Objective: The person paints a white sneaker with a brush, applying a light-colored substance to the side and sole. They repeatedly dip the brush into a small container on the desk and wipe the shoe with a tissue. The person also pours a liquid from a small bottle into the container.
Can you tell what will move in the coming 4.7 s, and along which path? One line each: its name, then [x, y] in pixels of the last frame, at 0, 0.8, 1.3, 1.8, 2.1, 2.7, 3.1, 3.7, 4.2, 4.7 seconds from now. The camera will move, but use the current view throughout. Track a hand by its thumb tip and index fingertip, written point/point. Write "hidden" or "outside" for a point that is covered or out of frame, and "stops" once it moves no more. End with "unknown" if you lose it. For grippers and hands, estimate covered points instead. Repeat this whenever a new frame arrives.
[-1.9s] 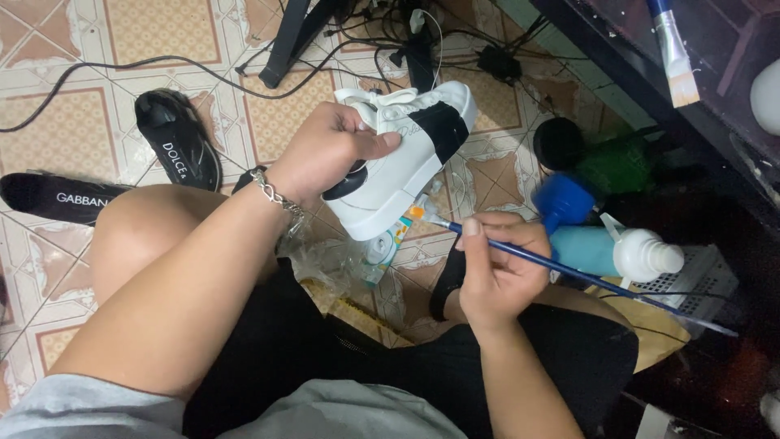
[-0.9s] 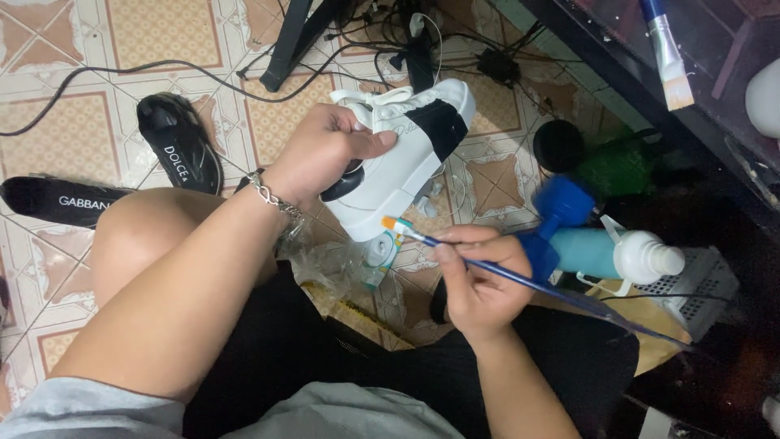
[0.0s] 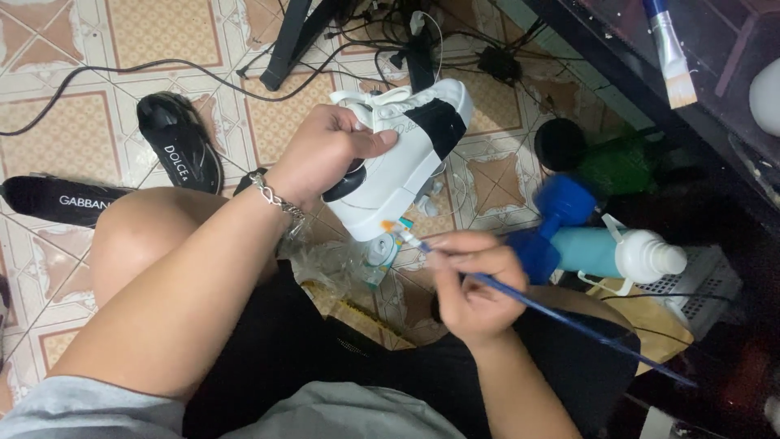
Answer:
white sneaker with black band and heel: [399, 154] [396, 156] [400, 156] [402, 156] [403, 157] [404, 159] [402, 160] [287, 101] [136, 70] [312, 153]
long blue paintbrush with orange bristles: [539, 306] [522, 313] [544, 301] [559, 303] [565, 295] [570, 288] [555, 283] [593, 261] [562, 223] outside
left hand: [385, 142]/[372, 157] [386, 144]/[372, 159] [386, 144]/[371, 159] [387, 147]/[375, 160] [389, 149]/[375, 162] [388, 152]/[374, 163] [386, 153]/[371, 164] [262, 93]/[249, 126] [98, 76]/[130, 66] [301, 140]/[294, 141]
right hand: [423, 251]/[445, 267] [415, 249]/[433, 269] [438, 240]/[455, 257] [454, 231]/[470, 248] [462, 226]/[476, 243] [466, 219]/[481, 235] [461, 222]/[478, 235] [516, 202]/[535, 205] [495, 187]/[515, 181] [718, 335]/[714, 355]

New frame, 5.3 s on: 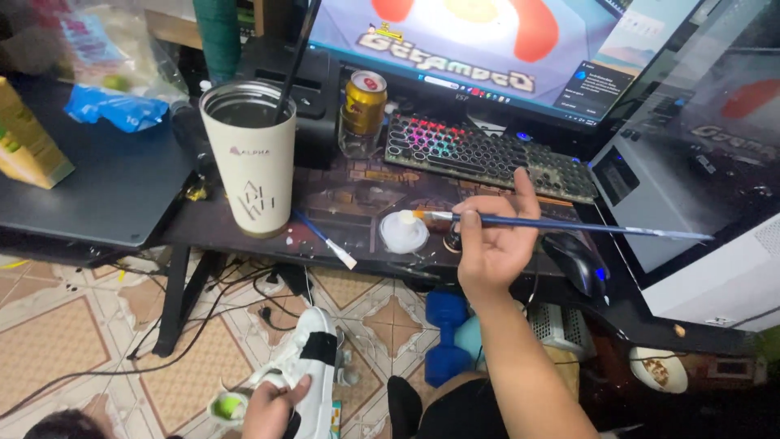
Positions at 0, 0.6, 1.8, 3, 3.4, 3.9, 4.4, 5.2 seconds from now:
white sneaker with black band and heel: [307, 372] [314, 355] [316, 361] [313, 364] [312, 368] [320, 380] [311, 384] [272, 364]
long blue paintbrush with orange bristles: [563, 224] [557, 200] [552, 195] [556, 172] [546, 159] [580, 199] [553, 282] [401, 356]
left hand: [309, 377]/[284, 401] [324, 377]/[299, 397] [321, 372]/[298, 400] [318, 372]/[305, 397] [330, 381]/[303, 396] [330, 385]/[317, 387] [310, 364]/[303, 388] [281, 333]/[270, 341]
right hand: [471, 211]/[521, 176] [459, 204]/[503, 159] [458, 198]/[494, 164] [444, 190]/[479, 158] [434, 191]/[461, 159] [515, 184]/[539, 182] [560, 270]/[541, 280] [343, 357]/[358, 355]

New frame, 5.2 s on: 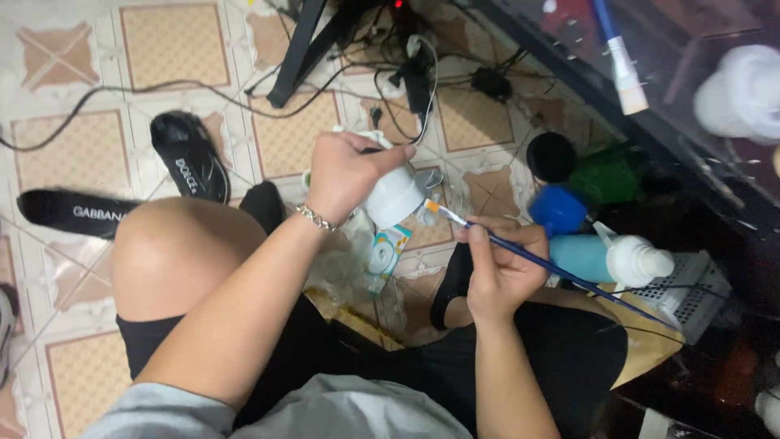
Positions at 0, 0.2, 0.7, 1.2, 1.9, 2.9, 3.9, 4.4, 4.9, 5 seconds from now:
white sneaker with black band and heel: [385, 183] [386, 188] [387, 187] [401, 184] [410, 179] [404, 186] [400, 187] [393, 181] [322, 138] [311, 143]
long blue paintbrush with orange bristles: [551, 267] [523, 263] [523, 273] [425, 238] [454, 228] [429, 228] [430, 223] [422, 212] [402, 235] [399, 241]
left hand: [408, 156]/[390, 156] [411, 156]/[396, 167] [399, 146]/[382, 166] [404, 149]/[390, 171] [414, 162]/[398, 167] [405, 158]/[393, 170] [399, 157]/[389, 176] [391, 143]/[361, 181] [305, 104]/[292, 145] [295, 110]/[294, 140]
right hand: [475, 225]/[494, 233] [463, 233]/[478, 239] [502, 230]/[502, 230] [426, 211]/[442, 196] [435, 211]/[445, 197] [420, 216]/[442, 194] [415, 220]/[438, 192] [411, 220]/[434, 187] [412, 247]/[403, 244] [406, 256]/[399, 254]

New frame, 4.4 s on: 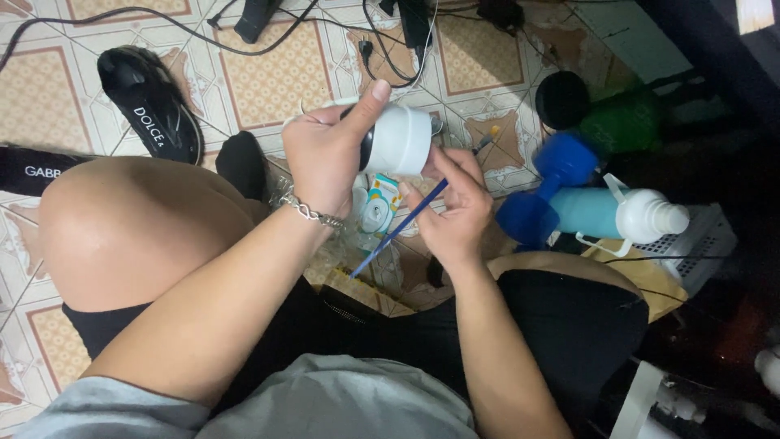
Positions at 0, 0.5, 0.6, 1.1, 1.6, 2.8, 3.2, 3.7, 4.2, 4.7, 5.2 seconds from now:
white sneaker with black band and heel: [385, 137] [293, 81] [281, 89] [289, 105] [303, 106] [327, 117] [336, 123] [326, 86] [346, 131] [366, 194] [375, 135]
long blue paintbrush with orange bristles: [425, 202] [408, 204] [404, 211] [384, 218] [434, 196] [438, 208] stops
teal and white wet wipes pack: [379, 207] [379, 207] [379, 207] [379, 207] [379, 207] [386, 212] [394, 212] [401, 194] [400, 222] [406, 284] [393, 255]
white wipe tissue: hidden hidden hidden hidden hidden hidden hidden hidden [432, 240] [440, 311] [533, 237]
left hand: [381, 88]/[346, 137] [268, 34]/[255, 92] [255, 44]/[259, 85] [269, 64]/[276, 83] [286, 72]/[295, 87] [315, 81]/[325, 96] [340, 98]/[332, 99] [337, 80]/[333, 83] [409, 227]/[361, 117] [383, 247]/[379, 186] [405, 178]/[376, 150]
right hand: [406, 182]/[434, 142] [407, 204]/[398, 202] [401, 213]/[394, 212] [386, 220]/[388, 214] [425, 209]/[424, 205] [387, 216]/[387, 222] [399, 210]/[397, 195] [399, 216]/[415, 196] [430, 248]/[429, 246] [518, 298]/[504, 289] [528, 224]/[554, 189]

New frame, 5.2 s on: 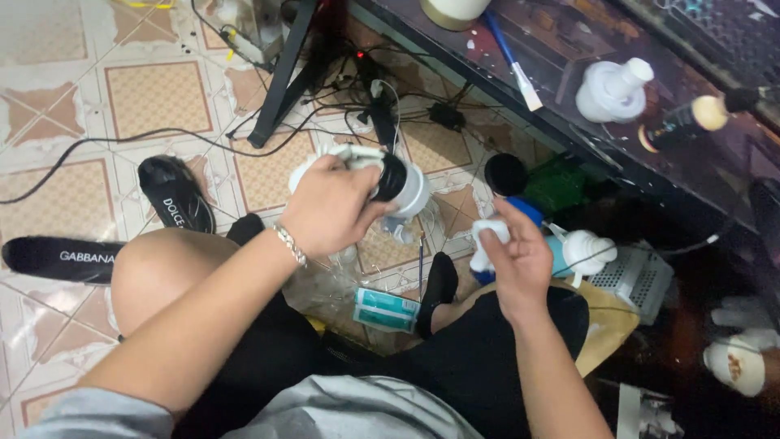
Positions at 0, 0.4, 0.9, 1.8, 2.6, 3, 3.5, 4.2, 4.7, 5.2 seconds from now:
white sneaker with black band and heel: [372, 180] [379, 197] [390, 194] [393, 196] [392, 198] [391, 199] [393, 197] [397, 192] [393, 180] [393, 180]
white wipe tissue: [487, 241] [448, 192] [443, 194] [436, 203] [443, 197] [436, 205] [443, 199] [483, 187] [469, 195] [455, 204]
left hand: [394, 207]/[373, 191] [397, 168]/[379, 175] [401, 178]/[382, 182] [405, 178]/[376, 184] [405, 180]/[377, 186] [403, 182]/[377, 188] [405, 178]/[380, 185] [411, 181]/[372, 184] stops
right hand: [482, 232]/[494, 207] [443, 189]/[449, 178] [430, 186]/[431, 183] [427, 192]/[423, 193] [428, 188]/[426, 190] [423, 193]/[420, 196] [431, 190]/[426, 194] [476, 178]/[476, 177] [423, 200]/[426, 190] [419, 200]/[422, 192]

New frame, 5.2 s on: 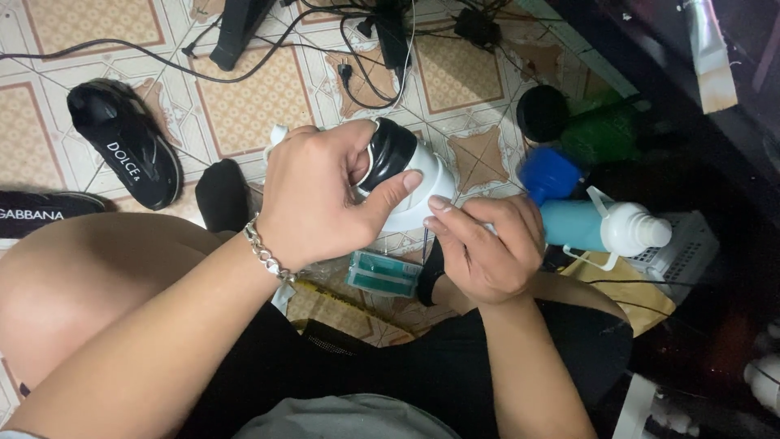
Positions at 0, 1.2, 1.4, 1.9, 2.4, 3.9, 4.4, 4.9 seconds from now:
white sneaker with black band and heel: [392, 180] [370, 210] [355, 220] [359, 196] [357, 180] [310, 100] [318, 106] [391, 197]
long blue paintbrush with orange bristles: [425, 244] [425, 244] [425, 244] hidden hidden [432, 222] [448, 212] [533, 284]
white wipe tissue: [485, 227] [454, 211] [436, 210] [391, 205] [385, 226] hidden hidden hidden
left hand: [414, 176]/[353, 182] [406, 154]/[347, 175] [405, 147]/[346, 176] [369, 106]/[358, 137] [355, 86]/[345, 122] [357, 140]/[288, 104] [314, 78]/[286, 99] [407, 200]/[370, 199]
right hand: [431, 213]/[436, 203] [439, 192]/[436, 184] [427, 202]/[412, 200] [370, 251]/[346, 246] [393, 223]/[390, 226] [422, 236]/[429, 241] [438, 218]/[446, 220] [536, 289]/[535, 279]

